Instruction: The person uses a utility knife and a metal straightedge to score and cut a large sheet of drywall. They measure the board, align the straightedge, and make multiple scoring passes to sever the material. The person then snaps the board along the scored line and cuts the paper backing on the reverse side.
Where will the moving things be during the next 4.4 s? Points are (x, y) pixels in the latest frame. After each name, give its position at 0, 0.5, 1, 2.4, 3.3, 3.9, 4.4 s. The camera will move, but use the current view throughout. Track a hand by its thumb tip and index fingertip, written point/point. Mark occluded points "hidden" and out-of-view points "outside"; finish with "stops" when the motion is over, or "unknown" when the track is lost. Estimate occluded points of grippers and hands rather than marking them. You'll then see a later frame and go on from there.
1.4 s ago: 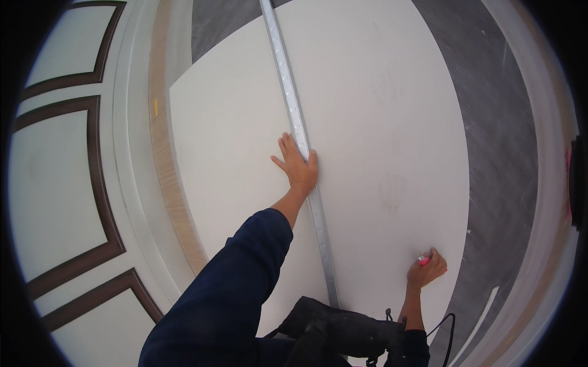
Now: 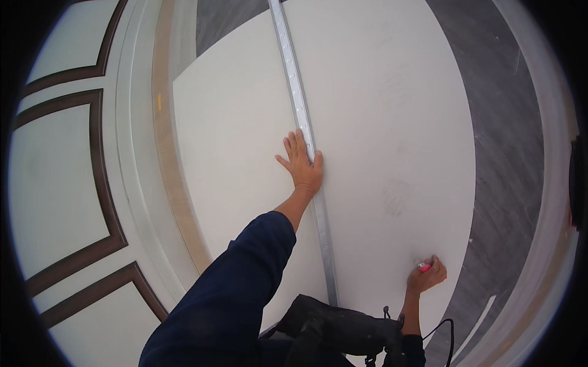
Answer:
pink utility knife: (424, 267) (427, 267) (387, 167) (346, 63) (333, 41) (295, 17) (292, 15)
left hand: (318, 155)/(295, 133) (319, 154)/(297, 131) (324, 148)/(302, 126) (297, 63)/(287, 46) (292, 70)/(287, 42) (292, 71)/(288, 25) (289, 71)/(286, 31)
right hand: (430, 260)/(437, 255) (432, 262)/(438, 254) (393, 157)/(381, 163) (338, 67)/(347, 58) (331, 46)/(336, 45) (288, 15)/(296, 15) (293, 19)/(295, 23)

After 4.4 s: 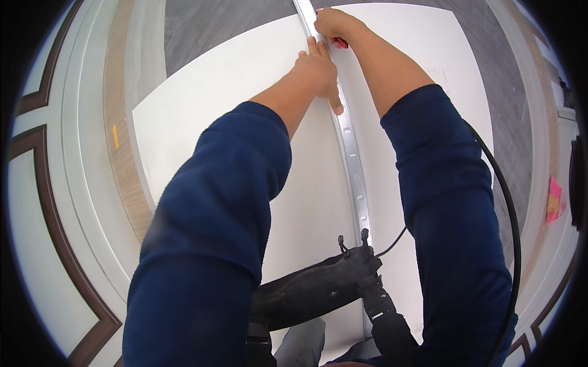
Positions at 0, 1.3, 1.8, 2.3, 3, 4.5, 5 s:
pink utility knife: (331, 29) (346, 60) (352, 79) (360, 114) (383, 182) (375, 304) (374, 284)
left hand: (333, 114)/(323, 52) (331, 108)/(328, 68) (333, 108)/(323, 39) (331, 99)/(319, 41) (330, 61)/(323, 24) (316, 83)/(299, 39) (351, 159)/(325, 123)
right hand: (331, 35)/(332, 41) (340, 60)/(345, 69) (353, 91)/(354, 79) (361, 130)/(365, 120) (386, 206)/(390, 198) (371, 304)/(378, 297) (373, 284)/(382, 281)

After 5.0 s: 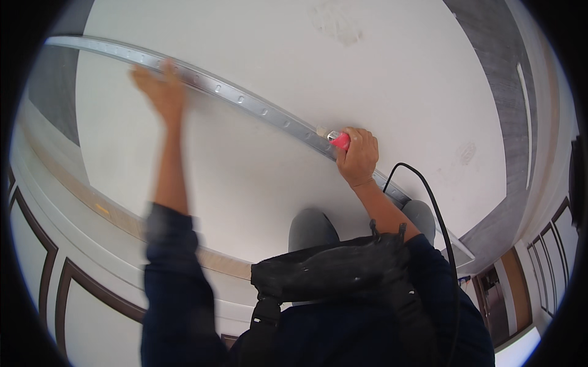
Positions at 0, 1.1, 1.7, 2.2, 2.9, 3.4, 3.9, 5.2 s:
pink utility knife: (340, 140) (348, 161) (412, 170) (474, 72) (466, 60) (468, 64) (457, 49) (394, 191)
left hand: (171, 59)/(135, 65) (228, 71)/(186, 82) (227, 72)/(184, 87) (230, 71)/(186, 86) (214, 68)/(178, 81) (211, 58)/(176, 65) (272, 101)/(240, 100) (253, 97)/(235, 97)
right hand: (341, 142)/(345, 130) (359, 174)/(359, 163) (412, 171)/(414, 164) (468, 75)/(474, 75) (461, 68)/(470, 67) (461, 71)/(471, 74) (450, 56)/(459, 58) (401, 201)/(402, 194)

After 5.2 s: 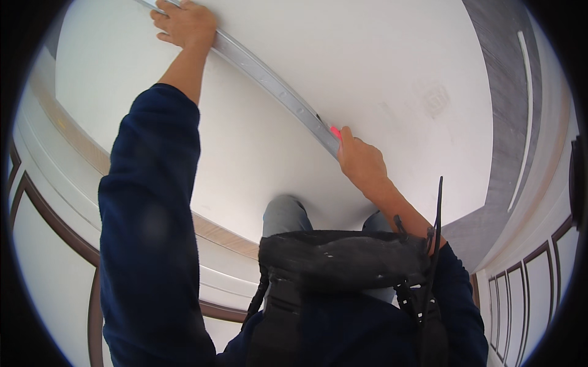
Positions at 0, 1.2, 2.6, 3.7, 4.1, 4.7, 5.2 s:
pink utility knife: (336, 133) (378, 157) (348, 142) (390, 199) (398, 185) (386, 179) (369, 177)
left hand: (193, 5)/(178, 5) outside (294, 77)/(254, 66) (284, 71)/(246, 64) (286, 79)/(247, 73) (335, 140)/(308, 126) (333, 140)/(305, 125)
right hand: (343, 147)/(348, 140) (379, 161)/(389, 155) (357, 157)/(361, 151) (386, 204)/(393, 195) (397, 186)/(407, 182) (385, 191)/(389, 183) (374, 188)/(376, 183)

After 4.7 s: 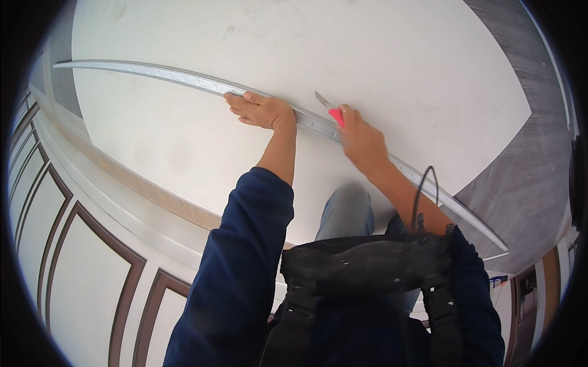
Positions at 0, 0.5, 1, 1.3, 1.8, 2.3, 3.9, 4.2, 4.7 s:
pink utility knife: (336, 114) (308, 117) (361, 143) (385, 159) (418, 179) (431, 190) (440, 201) (444, 199) (518, 168)
long metal straightedge: (204, 83) (204, 83) (204, 83) (204, 83) (204, 83) (204, 83) (263, 113) (268, 96) outside
left hand: (243, 96)/(227, 97) (242, 97)/(225, 98) (241, 94)/(222, 97) (238, 94)/(221, 98) (238, 94)/(226, 97) (239, 95)/(237, 99) (247, 92)/(220, 102) (260, 82)/(228, 88) (397, 10)/outside
right hand: (342, 128)/(344, 117) (322, 127)/(326, 122) (373, 155)/(376, 150) (394, 168)/(397, 162) (423, 188)/(426, 183) (435, 198)/(438, 192) (434, 205)/(445, 194) (442, 205)/(448, 197) (514, 172)/(520, 164)

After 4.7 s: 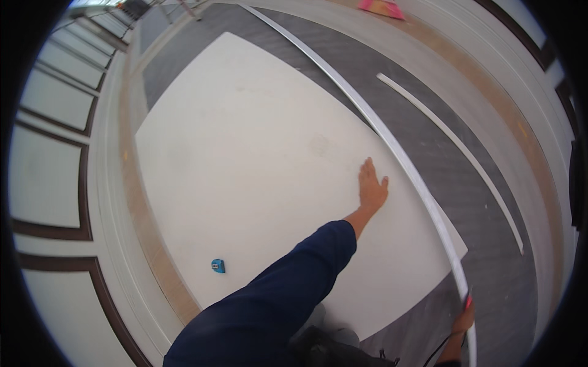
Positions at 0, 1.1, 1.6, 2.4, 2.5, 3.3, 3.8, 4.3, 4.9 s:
pink utility knife: (469, 302) (473, 303) (518, 336) hidden hidden hidden hidden hidden outside
long metal straightedge: (390, 142) (450, 165) stops
left hand: (387, 180)/(370, 159) (387, 204)/(377, 178) (381, 199)/(374, 173) outside outside (447, 356)/(431, 345) (541, 84)/(508, 118) (569, 199)/(563, 205) (491, 90)/(486, 93)
right hand: (464, 307)/(471, 298) (471, 304)/(475, 301) (512, 337)/(518, 318) unknown

